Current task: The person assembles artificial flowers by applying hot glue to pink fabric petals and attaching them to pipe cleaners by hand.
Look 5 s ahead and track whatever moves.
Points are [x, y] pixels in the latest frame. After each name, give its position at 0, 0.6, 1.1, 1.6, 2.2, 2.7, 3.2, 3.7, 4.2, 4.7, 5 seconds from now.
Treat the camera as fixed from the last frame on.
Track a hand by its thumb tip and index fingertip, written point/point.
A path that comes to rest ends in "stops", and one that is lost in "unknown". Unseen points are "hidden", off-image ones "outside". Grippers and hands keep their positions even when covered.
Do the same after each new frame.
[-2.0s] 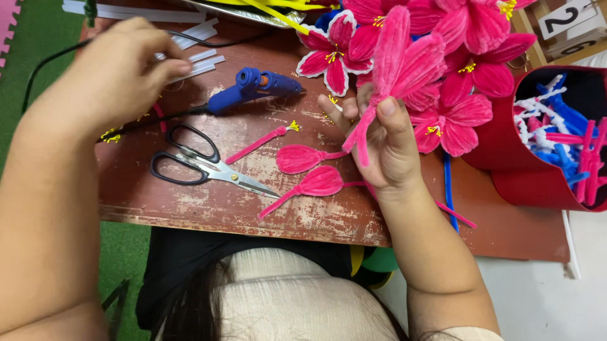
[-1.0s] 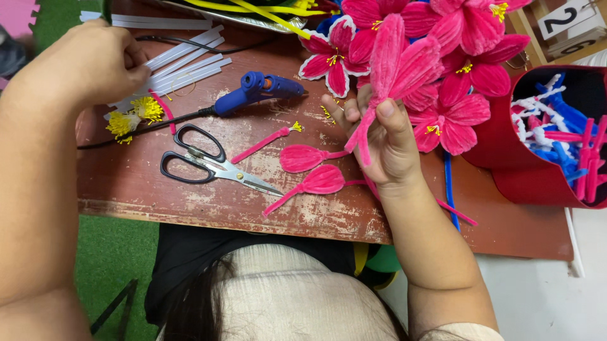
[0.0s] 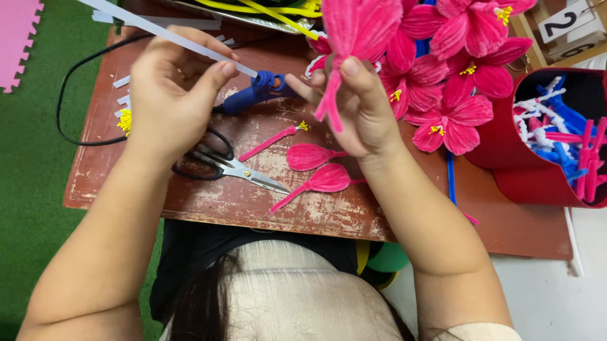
pink petal cluster: [353, 38] [336, 37] [332, 35] [369, 43] [416, 54] [405, 71] [403, 73] stops
blue hot glue gun: [261, 90] [259, 90] [259, 87] [273, 89] [268, 41] [291, 93] [294, 95] [292, 94] stops
long translucent glue stick: [169, 36] [157, 51] [170, 63] [174, 69] [133, 55] [176, 101] [179, 99] stops
left hand: [233, 62]/[227, 53] [233, 71]/[224, 65] [251, 75]/[239, 77] [279, 121]/[265, 88] [290, 70]/[266, 34] [311, 99]/[301, 85] [313, 98]/[297, 84] stops
right hand: [343, 65]/[334, 72] [331, 59]/[327, 62] [328, 57]/[321, 66] [352, 71]/[356, 64] [392, 77]/[390, 76] [379, 94]/[381, 80] [376, 98]/[374, 91] [376, 101]/[373, 99] [374, 100]/[378, 82] stops

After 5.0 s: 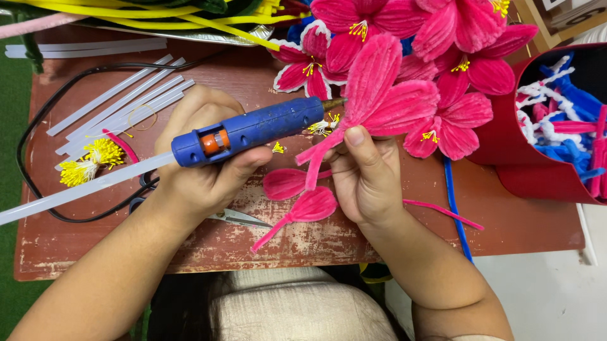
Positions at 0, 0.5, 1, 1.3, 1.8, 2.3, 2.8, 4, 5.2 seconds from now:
pink petal cluster: [378, 97] [381, 94] [383, 93] [384, 92] [386, 90] [387, 90] [399, 84] [471, 79] [401, 88]
blue hot glue gun: [249, 130] [255, 134] [261, 138] [264, 140] [265, 142] [266, 143] [262, 145] [208, 132] [208, 132]
long translucent glue stick: [85, 188] [92, 188] [99, 187] [101, 187] [101, 187] [101, 186] [93, 160] [102, 108] [102, 108]
single pink petal with stem: [285, 184] [285, 184] [285, 184] [285, 184] [285, 184] [285, 184] [285, 184] [285, 184] [327, 87]
left hand: [264, 155]/[246, 132] [271, 158]/[248, 135] [277, 162]/[253, 141] [279, 164]/[253, 143] [279, 166]/[253, 147] [279, 166]/[253, 147] [266, 170]/[267, 147] [188, 173]/[159, 173] [331, 106]/[321, 74]
right hand: [349, 130]/[349, 109] [352, 129]/[351, 108] [354, 127]/[353, 110] [357, 127]/[351, 118] [362, 125]/[347, 118] [362, 125]/[357, 103] [374, 117]/[363, 123] [429, 95]/[436, 88] [377, 118]/[374, 116]

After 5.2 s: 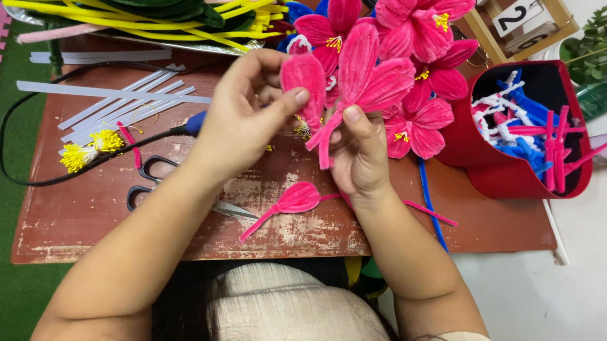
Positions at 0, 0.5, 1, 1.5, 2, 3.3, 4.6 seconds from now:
pink petal cluster: [365, 83] [370, 83] [367, 81] [352, 90] [352, 89] [348, 90] [345, 96]
single pink petal with stem: [303, 81] [312, 89] [284, 71] [287, 79] [287, 80] stops
left hand: [305, 94]/[297, 69] [310, 115]/[303, 105] [297, 111]/[284, 89] [308, 112]/[295, 71] [308, 113]/[297, 78] [307, 115]/[305, 100] [308, 119]/[303, 105]
right hand: [347, 109]/[345, 108] [351, 108]/[348, 98] [337, 105]/[342, 103] [329, 116]/[339, 92] [328, 115]/[338, 90] [327, 117]/[338, 90] [323, 124]/[336, 91]

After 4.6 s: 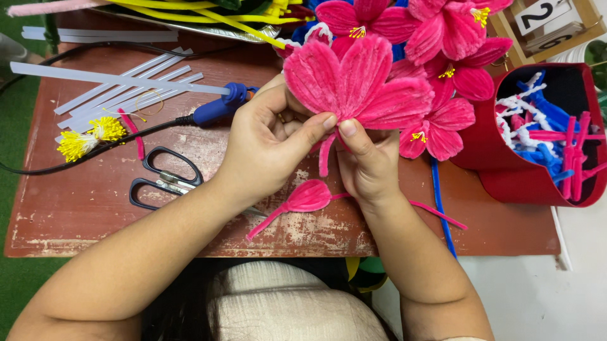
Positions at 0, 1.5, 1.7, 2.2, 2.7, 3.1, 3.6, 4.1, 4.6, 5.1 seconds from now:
pink petal cluster: [373, 95] [370, 98] [369, 99] [369, 99] [368, 100] [368, 102] stops
left hand: [333, 119]/[330, 103] [329, 120]/[322, 117] [330, 123]/[325, 115] [330, 121]/[326, 114] [330, 124]/[324, 115] stops
right hand: [345, 123]/[359, 87] [341, 124]/[358, 88] [342, 126]/[356, 90] [339, 126]/[356, 92] [339, 129]/[353, 94] [338, 130]/[339, 128] [338, 131]/[346, 99] [338, 131]/[348, 96] [337, 131]/[343, 101] [337, 131]/[345, 101]

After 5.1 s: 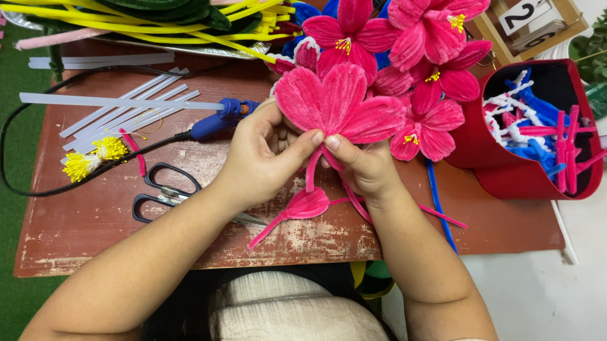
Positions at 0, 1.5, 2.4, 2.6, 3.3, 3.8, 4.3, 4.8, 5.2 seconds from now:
pink petal cluster: [354, 111] [351, 100] [349, 104] [349, 109] [347, 100] [347, 93] [348, 93] [354, 95] [354, 99]
single pink petal with stem: [301, 99] [293, 89] [296, 91] [296, 94] [294, 89] [291, 89] [293, 92] [297, 77] [299, 83]
left hand: [320, 133]/[315, 128] [314, 123]/[311, 109] [314, 121]/[308, 125] [316, 123]/[309, 126] [316, 121]/[312, 116] [314, 120]/[311, 110] [316, 120]/[311, 107] [312, 116]/[304, 121] [312, 119]/[308, 117]
right hand: [329, 138]/[336, 109] [325, 128]/[327, 128] [324, 129]/[332, 107] [325, 133]/[334, 110] [326, 128]/[330, 114] [326, 123]/[329, 121] [328, 119]/[330, 112] [324, 129]/[333, 114] [324, 122]/[331, 102]

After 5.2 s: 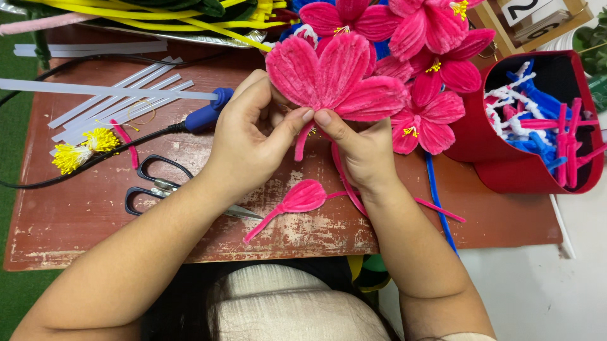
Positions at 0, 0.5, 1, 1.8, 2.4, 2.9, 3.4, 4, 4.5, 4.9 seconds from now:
pink petal cluster: [351, 88] [402, 71] [385, 71] [392, 72] [383, 89] [378, 92] stops
blue hot glue gun: [210, 110] [210, 110] [232, 106] [195, 65] [262, 108] [253, 103] [252, 102] [250, 102] [255, 107] [260, 110]
long translucent glue stick: [107, 90] [107, 90] [109, 91] [59, 113] [112, 186] [106, 161] [106, 155] [104, 154] [108, 154] [111, 153]
single pink petal with stem: [294, 71] [358, 39] [343, 46] [363, 38] [361, 48] [355, 51] stops
left hand: [307, 109]/[304, 106] [285, 183]/[261, 168] [215, 130]/[204, 90] [212, 95]/[183, 61] [269, 126]/[255, 109] [261, 119]/[238, 114] [262, 119]/[239, 113] [261, 119]/[240, 112] [264, 122]/[239, 120] [268, 127]/[241, 121]
right hand: [320, 113]/[328, 92] [363, 88]/[387, 67] [352, 94]/[364, 79] [360, 89]/[362, 95] [349, 99]/[353, 94] [345, 104]/[342, 100] [345, 106]/[344, 111] [343, 104]/[346, 85] [345, 102]/[336, 98] [346, 103]/[347, 90]

